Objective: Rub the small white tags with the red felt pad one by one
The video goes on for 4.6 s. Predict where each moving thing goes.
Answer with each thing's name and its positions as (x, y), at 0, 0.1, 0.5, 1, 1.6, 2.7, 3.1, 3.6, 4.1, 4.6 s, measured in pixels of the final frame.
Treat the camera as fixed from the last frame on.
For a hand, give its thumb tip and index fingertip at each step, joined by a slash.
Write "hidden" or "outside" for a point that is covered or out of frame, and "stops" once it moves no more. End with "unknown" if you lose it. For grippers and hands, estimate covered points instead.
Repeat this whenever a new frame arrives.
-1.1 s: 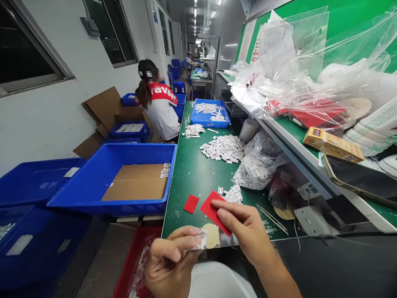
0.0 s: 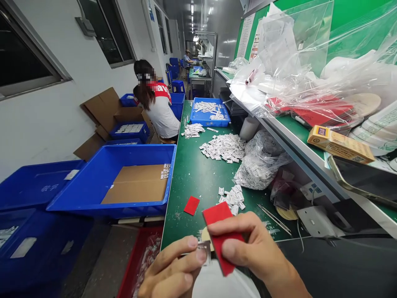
red felt pad with gray back: (223, 235) (219, 212) (231, 202) (208, 286) (266, 198) (259, 212) (238, 198) (225, 192) (221, 222) (213, 209)
small white tag: (204, 252) (206, 248) (196, 251) (202, 232) (238, 233) hidden hidden hidden hidden hidden
small white tag: hidden hidden hidden hidden hidden (218, 196) (212, 212) (207, 217) (200, 220) (207, 225)
left hand: (198, 271)/(179, 279) (198, 271)/(180, 280) (195, 255)/(175, 255) (197, 224)/(202, 218) (238, 222)/(236, 219) (221, 194)/(216, 191) (210, 208)/(211, 205) (205, 211)/(208, 208) (204, 223)/(192, 220) (203, 225)/(201, 219)
right hand: (214, 222)/(207, 208) (213, 222)/(207, 207) (220, 205)/(217, 195) outside (263, 204)/(256, 188) (265, 199)/(251, 202) (241, 200)/(235, 189) (228, 200)/(222, 192) (218, 209)/(212, 200) (216, 199)/(207, 193)

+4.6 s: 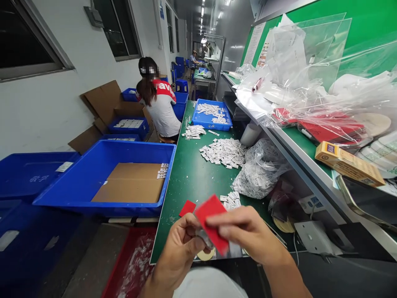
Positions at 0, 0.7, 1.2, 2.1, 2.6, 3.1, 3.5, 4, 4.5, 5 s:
red felt pad with gray back: (213, 223) (213, 206) (225, 197) (230, 216) (232, 212) (265, 217) (282, 234) (256, 227) (230, 203) (223, 226)
small white tag: (205, 239) (203, 238) (201, 240) (198, 243) (207, 239) (263, 155) hidden hidden hidden hidden
small white tag: hidden hidden hidden hidden hidden hidden hidden (221, 206) (204, 228) (205, 234)
left hand: (202, 240)/(199, 231) (201, 243)/(192, 238) unknown
right hand: (217, 212)/(208, 204) (215, 215)/(209, 205) (223, 210)/(220, 201) (236, 210)/(228, 205) (223, 238)/(214, 223) (263, 216)/(252, 213) (279, 229)/(271, 219) (256, 234)/(246, 224) (226, 215)/(218, 202) (223, 234)/(211, 218)

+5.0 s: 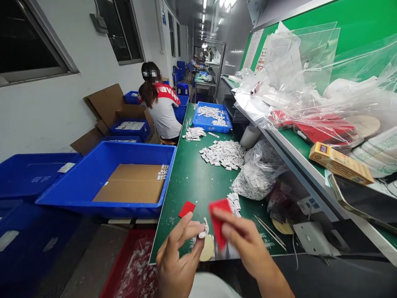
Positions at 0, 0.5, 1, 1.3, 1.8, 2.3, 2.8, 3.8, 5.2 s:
red felt pad with gray back: (221, 222) (217, 234) (226, 213) (225, 249) (217, 235) (228, 212) (231, 212) (239, 225) (227, 222)
small white tag: (203, 229) (198, 236) (187, 238) (197, 245) (211, 276) (205, 247) (203, 258) (203, 248) (200, 253)
left hand: (200, 235)/(190, 215) (196, 245)/(175, 228) (193, 237)/(186, 232) (195, 243)/(193, 240) (207, 265)/(205, 261) (202, 251)/(193, 248) (197, 271)/(197, 287) (200, 247)/(186, 260) (197, 250)/(180, 282)
right hand: (221, 229)/(210, 214) (216, 227)/(207, 213) (227, 209)/(219, 201) (229, 247)/(214, 240) (214, 227)/(204, 217) (231, 212)/(217, 205) (222, 231)/(214, 216) (240, 240)/(230, 219) (218, 233)/(213, 225)

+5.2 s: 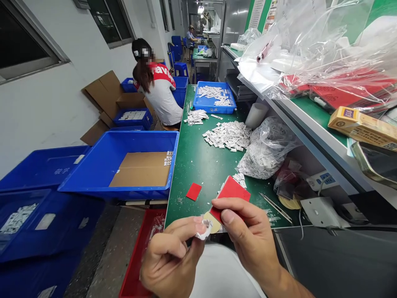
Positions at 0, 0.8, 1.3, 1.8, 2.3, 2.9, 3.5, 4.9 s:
red felt pad with gray back: (230, 199) (228, 209) (268, 212) (272, 212) (255, 186) (221, 223) (227, 185) (230, 232)
small white tag: (203, 229) (214, 221) hidden hidden hidden hidden hidden hidden
small white tag: hidden hidden hidden hidden (229, 206) (211, 205) (211, 220) (205, 218)
left hand: (201, 226)/(185, 254) (211, 211)/(214, 209) (259, 131)/(255, 129) (244, 171)/(243, 168) (231, 203)/(231, 205) (208, 218)/(194, 201) (209, 221)/(210, 214) (202, 224)/(202, 228)
right hand: (221, 210)/(215, 202) (241, 213)/(225, 204) (268, 208)/(256, 200) (270, 208)/(265, 198) (247, 202)/(237, 195) (224, 205)/(214, 194) (223, 193)/(213, 188) (222, 201)/(212, 194)

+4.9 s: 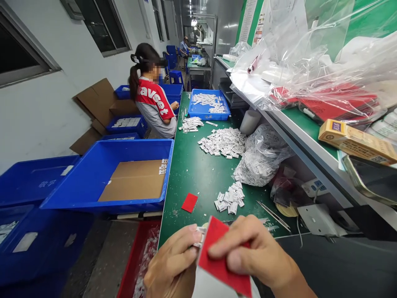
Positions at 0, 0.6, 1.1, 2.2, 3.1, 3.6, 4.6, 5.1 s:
red felt pad with gray back: (226, 256) (236, 210) (245, 227) (266, 212) (243, 202) (238, 207) (218, 247) (224, 214)
small white tag: (200, 237) (206, 242) (222, 220) hidden hidden hidden hidden hidden
small white tag: hidden hidden hidden hidden (203, 214) (207, 221) (198, 232) (208, 226)
left hand: (197, 243)/(197, 249) (198, 260)/(206, 259) (223, 216)/(219, 207) (239, 195)/(236, 191) (208, 212)/(203, 197) (207, 227)/(190, 211) (205, 230)/(191, 226) (209, 233)/(196, 233)
right hand: (216, 220)/(206, 212) (235, 212)/(223, 207) (245, 227)/(228, 223) (266, 213)/(255, 205) (238, 207)/(229, 195) (228, 225)/(215, 212) (223, 224)/(211, 211) (230, 214)/(217, 200)

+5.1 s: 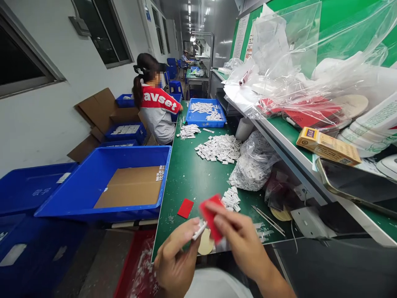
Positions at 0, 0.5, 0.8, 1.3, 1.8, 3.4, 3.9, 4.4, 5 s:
red felt pad with gray back: (214, 217) (226, 206) (226, 210) (216, 235) (225, 197) (281, 210) (285, 217) (247, 220) (221, 224)
small white tag: (200, 230) (205, 236) (206, 240) (203, 234) (199, 228) (254, 147) hidden hidden hidden
small white tag: hidden hidden hidden hidden hidden hidden hidden (224, 189) (199, 208)
left hand: (201, 238)/(188, 236) (200, 228)/(204, 227) (203, 235)/(203, 235) (207, 251)/(198, 251) (192, 244)/(197, 249) (244, 141)/(242, 143) (234, 194)/(231, 189) (226, 186)/(225, 185) (197, 206)/(199, 199)
right hand: (219, 216)/(209, 204) (226, 222)/(214, 212) (222, 221)/(211, 212) (205, 218)/(199, 211) (214, 218)/(206, 209) (278, 215)/(272, 199) (284, 212)/(276, 203) (260, 206)/(244, 201) (221, 205)/(213, 206)

